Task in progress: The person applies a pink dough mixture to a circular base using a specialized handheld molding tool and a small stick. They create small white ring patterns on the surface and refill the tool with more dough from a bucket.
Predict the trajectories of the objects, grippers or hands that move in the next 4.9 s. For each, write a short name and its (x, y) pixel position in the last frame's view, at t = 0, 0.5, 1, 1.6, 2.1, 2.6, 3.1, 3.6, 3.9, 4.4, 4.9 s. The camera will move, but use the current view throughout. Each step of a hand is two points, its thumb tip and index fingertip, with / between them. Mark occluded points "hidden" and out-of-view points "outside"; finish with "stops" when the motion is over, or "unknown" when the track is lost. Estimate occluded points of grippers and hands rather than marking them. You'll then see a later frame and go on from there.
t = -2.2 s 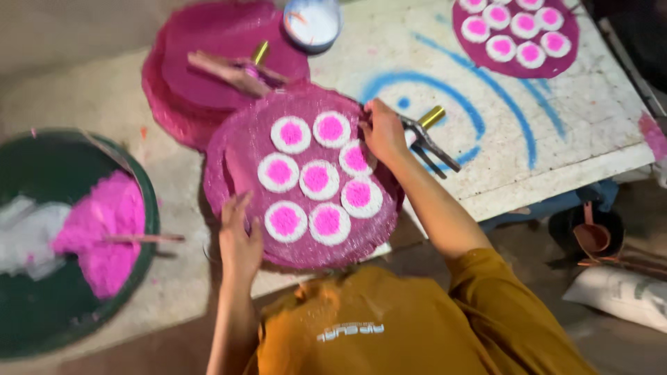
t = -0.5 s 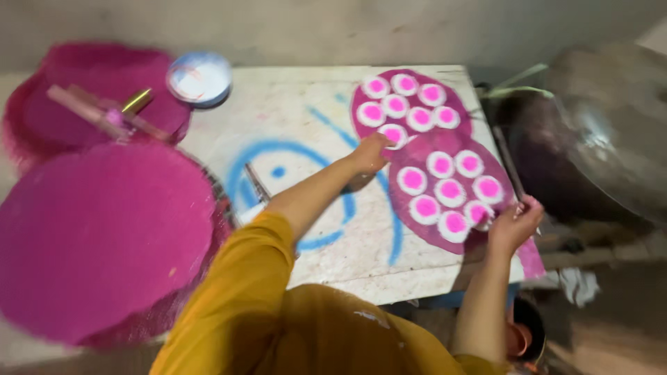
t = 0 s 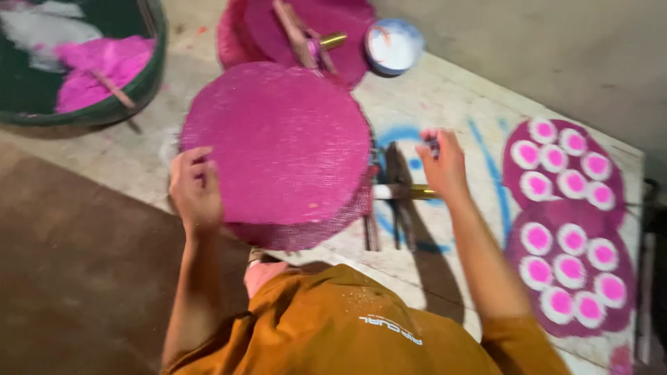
wooden dough press with brass barrel: (310, 44) (310, 44) (359, 49) (270, 183) (262, 177) (264, 160) (307, 171) (374, 191) (381, 197) (390, 199) (388, 201)
wooden press handle with white plunger: (295, 40) (295, 40) (344, 45) (288, 165) (268, 163) (271, 152) (310, 157) (393, 184) (404, 191) (406, 194) (408, 194)
small white ring mold: (170, 152) (187, 174) (232, 194) (220, 182) (207, 171) (207, 171) (207, 171) (263, 182) (271, 183) (282, 186) (290, 188)
left hand: (211, 164)/(208, 153) (196, 185)/(189, 175) (230, 192)/(230, 178) (170, 97)/(208, 107) (167, 116)/(195, 129) (173, 98)/(202, 115) (212, 123)/(252, 125) (277, 210)/(263, 155) (280, 218)/(275, 163) (285, 208)/(286, 176) (280, 210)/(264, 155)
right hand: (420, 147)/(425, 137) (350, 100)/(376, 85) (356, 55)/(375, 49) (325, 185)/(322, 219) (288, 173)/(316, 211) (275, 160)/(294, 174) (348, 173)/(354, 205) (408, 242)/(379, 243) (414, 252)/(383, 249) stops

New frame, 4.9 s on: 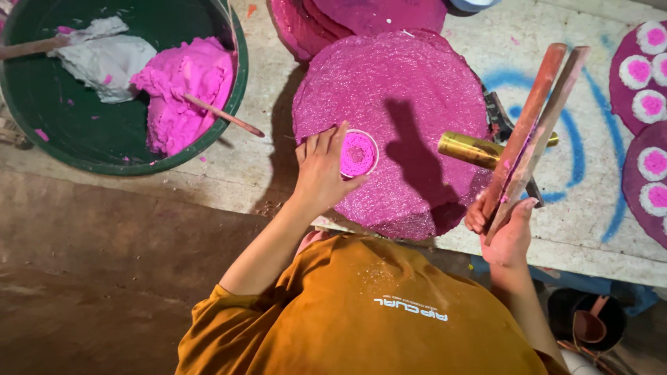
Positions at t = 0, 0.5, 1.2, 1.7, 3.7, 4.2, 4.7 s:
wooden dough press with brass barrel: (502, 151) (493, 167) (448, 175) (443, 178) outside outside (213, 81)
wooden press handle with white plunger: (537, 141) (503, 122) (444, 135) (437, 141) outside outside (198, 24)
small white ring mold: (355, 153) (361, 112) stops
left hand: (368, 180)/(343, 123) (436, 196)/(439, 122) (478, 87)/(500, 56) (480, 86)/(505, 54) unknown
right hand: (542, 205)/(484, 204) (498, 197)/(468, 227) (449, 209)/(438, 245) (429, 214)/(431, 240) outside/(208, 1) outside/(207, 4) (245, 122)/(212, 175)

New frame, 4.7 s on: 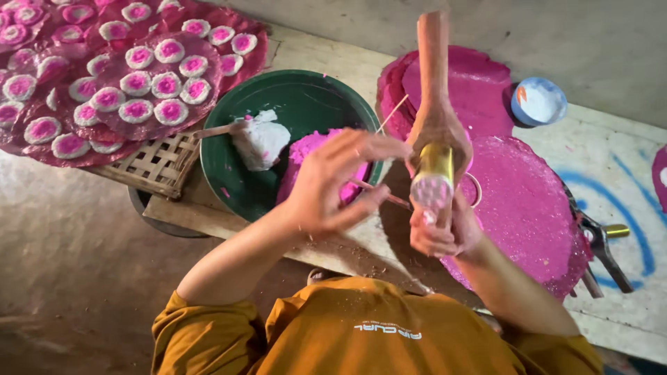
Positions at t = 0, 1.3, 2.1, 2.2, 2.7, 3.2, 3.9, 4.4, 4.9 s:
wooden dough press with brass barrel: (436, 151) (379, 319) (331, 222) (331, 225) (329, 232) (312, 225) (263, 203) (269, 198) (263, 190)
wooden press handle with white plunger: (438, 112) (422, 327) (396, 199) (395, 201) (395, 209) (372, 201) (284, 140) (275, 140) (267, 132)
wooden spatula stick for pink dough: (384, 195) (384, 195) (384, 195) (384, 195) (384, 195) (384, 195) (384, 195) (383, 160) (365, 181)
left hand: (372, 187)/(391, 155) (373, 322)/(406, 275) (344, 258)/(361, 246) (340, 260)/(358, 246) (337, 267)/(339, 260) (322, 255)/(326, 249) (264, 178)/(258, 154) (257, 173)/(252, 153) (229, 166)/(242, 142)
right hand: (452, 183)/(421, 221) (466, 315)/(455, 292) (424, 191)/(426, 170) (419, 222)/(429, 203) (434, 241)/(424, 246) (432, 223)/(417, 228) (402, 231)/(388, 205) (393, 165)/(387, 161) (391, 193)/(354, 178)

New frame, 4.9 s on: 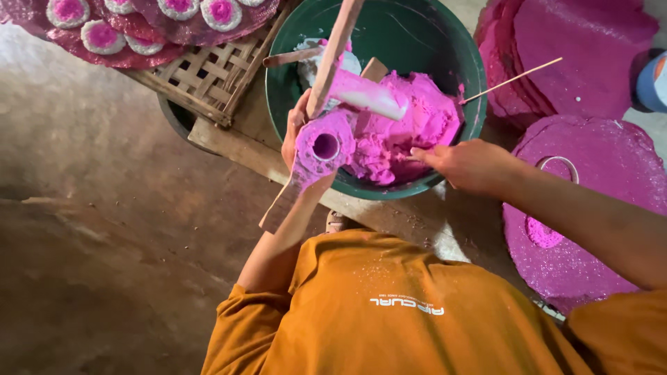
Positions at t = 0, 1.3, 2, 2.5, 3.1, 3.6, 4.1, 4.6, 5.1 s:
wooden dough press with brass barrel: (324, 147) (313, 115) (346, 106) (348, 131) (322, 136) (349, 137) (352, 134) (344, 127) (326, 106)
wooden press handle with white plunger: (342, 83) (335, 60) (369, 16) (404, 71) (388, 87) (419, 97) (425, 89) (413, 75) (372, 30)
wooden spatula stick for pink dough: (422, 156) (458, 112) (427, 130) (481, 97) (521, 121) (527, 119) (550, 124) (614, 83) (446, 56)
left hand: (295, 114)/(312, 91) (342, 118)/(338, 89) (361, 90)/(355, 57) (370, 125)/(361, 68) (354, 152)/(353, 125) (385, 150)/(384, 128) (380, 138)/(384, 105) (371, 132)/(375, 91) (320, 72)/(339, 45)
right hand: (455, 176)/(417, 151) (467, 144)/(445, 114) (424, 151)/(420, 127) (469, 119)/(458, 112) (441, 156)/(433, 143) (411, 148)/(412, 137) (418, 153)/(417, 143) (467, 143)/(454, 125) (442, 133)/(433, 97)

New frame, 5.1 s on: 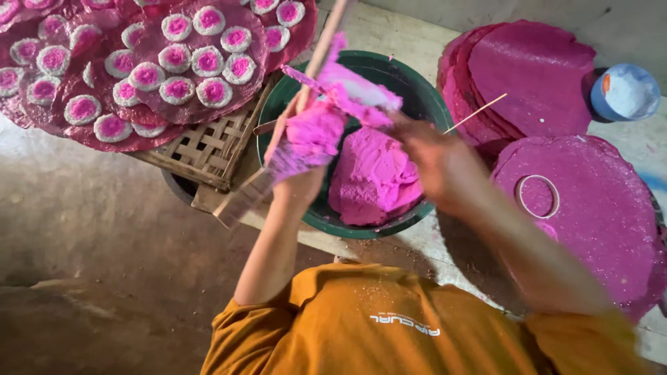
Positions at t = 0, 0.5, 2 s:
wooden dough press with brass barrel: (302, 148) (329, 131) (488, 225)
wooden press handle with white plunger: (333, 75) (336, 48) outside
wooden spatula stick for pink dough: (370, 112) (396, 151) hidden
left hand: (292, 119)/(306, 92) (336, 123)/(328, 96) (519, 276)/(526, 249)
right hand: (412, 159)/(396, 128) (402, 165)/(394, 141) outside

